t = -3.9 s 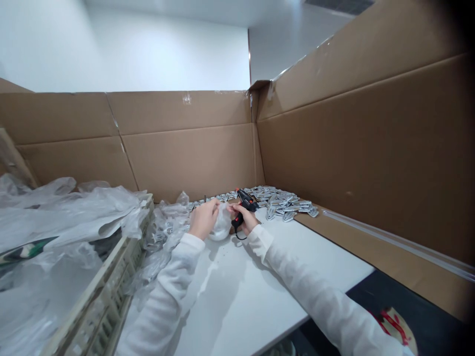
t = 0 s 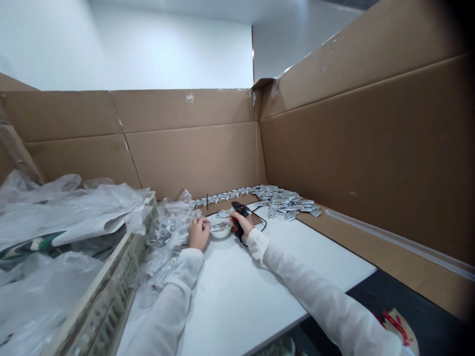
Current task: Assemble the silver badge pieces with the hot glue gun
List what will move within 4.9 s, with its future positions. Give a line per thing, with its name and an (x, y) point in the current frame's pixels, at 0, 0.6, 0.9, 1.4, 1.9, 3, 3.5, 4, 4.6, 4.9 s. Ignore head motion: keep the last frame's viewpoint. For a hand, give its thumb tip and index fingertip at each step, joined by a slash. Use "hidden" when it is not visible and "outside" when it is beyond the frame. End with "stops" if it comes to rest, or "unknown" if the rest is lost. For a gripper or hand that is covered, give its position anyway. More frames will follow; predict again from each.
black hot glue gun: (240, 210) (240, 209) (240, 211) (239, 211) (236, 212) (230, 215) stops
silver badge piece: hidden hidden (222, 217) (221, 216) (221, 219) (217, 222) (217, 222) (210, 225) (207, 224) (195, 219)
left hand: (207, 223)/(210, 223) (209, 224)/(215, 225) (211, 227)/(209, 228) (209, 213)/(210, 215) (215, 223)/(216, 225) (213, 222)/(214, 224) (215, 223)/(215, 226) (215, 222)/(214, 224) (215, 223)/(213, 225) (203, 218)/(200, 218)
right hand: (231, 212)/(233, 214) (231, 212)/(232, 215) (230, 213)/(232, 216) (230, 214)/(231, 217) (227, 216)/(228, 220) (222, 220)/(225, 223) (222, 219)/(225, 224) (222, 219)/(224, 223) (220, 220)/(221, 226) (223, 215)/(223, 225)

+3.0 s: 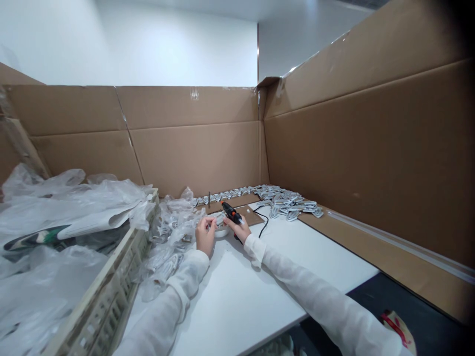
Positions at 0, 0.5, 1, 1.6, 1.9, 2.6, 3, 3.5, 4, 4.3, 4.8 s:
silver badge piece: (219, 220) (219, 219) (212, 223) (209, 222) (197, 217) (206, 214) (206, 214) (206, 215) (206, 214) (207, 213) (203, 213)
left hand: (215, 220)/(216, 221) (216, 221)/(216, 223) (217, 220)/(215, 222) (217, 220)/(215, 223) (204, 216)/(201, 215) (213, 219)/(210, 214) (213, 219)/(210, 215) (213, 219)/(211, 214) (212, 218)/(208, 216) (210, 219)/(208, 216) (205, 220)/(197, 212)
right hand: (224, 218)/(226, 222) (224, 217)/(226, 222) (224, 217)/(225, 221) (222, 218)/(223, 224) (225, 214)/(225, 223) (225, 215)/(225, 224) (224, 215)/(226, 225) (224, 215)/(228, 228) (225, 214)/(228, 224) (231, 208)/(232, 219) (231, 209)/(230, 219)

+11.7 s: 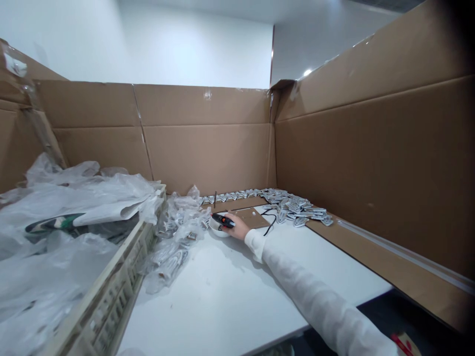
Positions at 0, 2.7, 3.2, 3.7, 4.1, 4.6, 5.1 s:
black hot glue gun: (223, 221) (239, 207) (238, 208) (241, 206) stops
silver badge piece: (214, 223) (230, 210) (228, 212) (231, 208) (230, 211) (230, 209) (229, 206)
right hand: (222, 228)/(220, 222) (234, 214)/(233, 212) stops

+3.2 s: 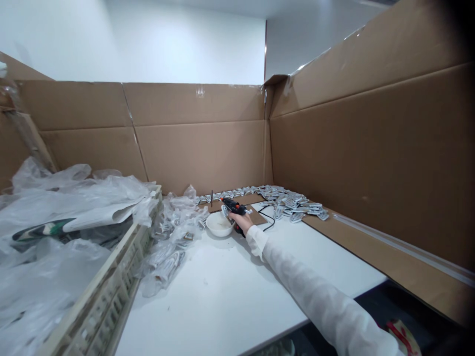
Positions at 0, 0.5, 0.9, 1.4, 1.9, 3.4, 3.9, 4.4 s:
right hand: (229, 214)/(229, 213) (232, 213)/(232, 211) (232, 213)/(231, 211) (232, 213)/(232, 212) (232, 212)/(230, 211) (230, 207)/(232, 207) (231, 204)/(234, 205) (231, 204)/(231, 205)

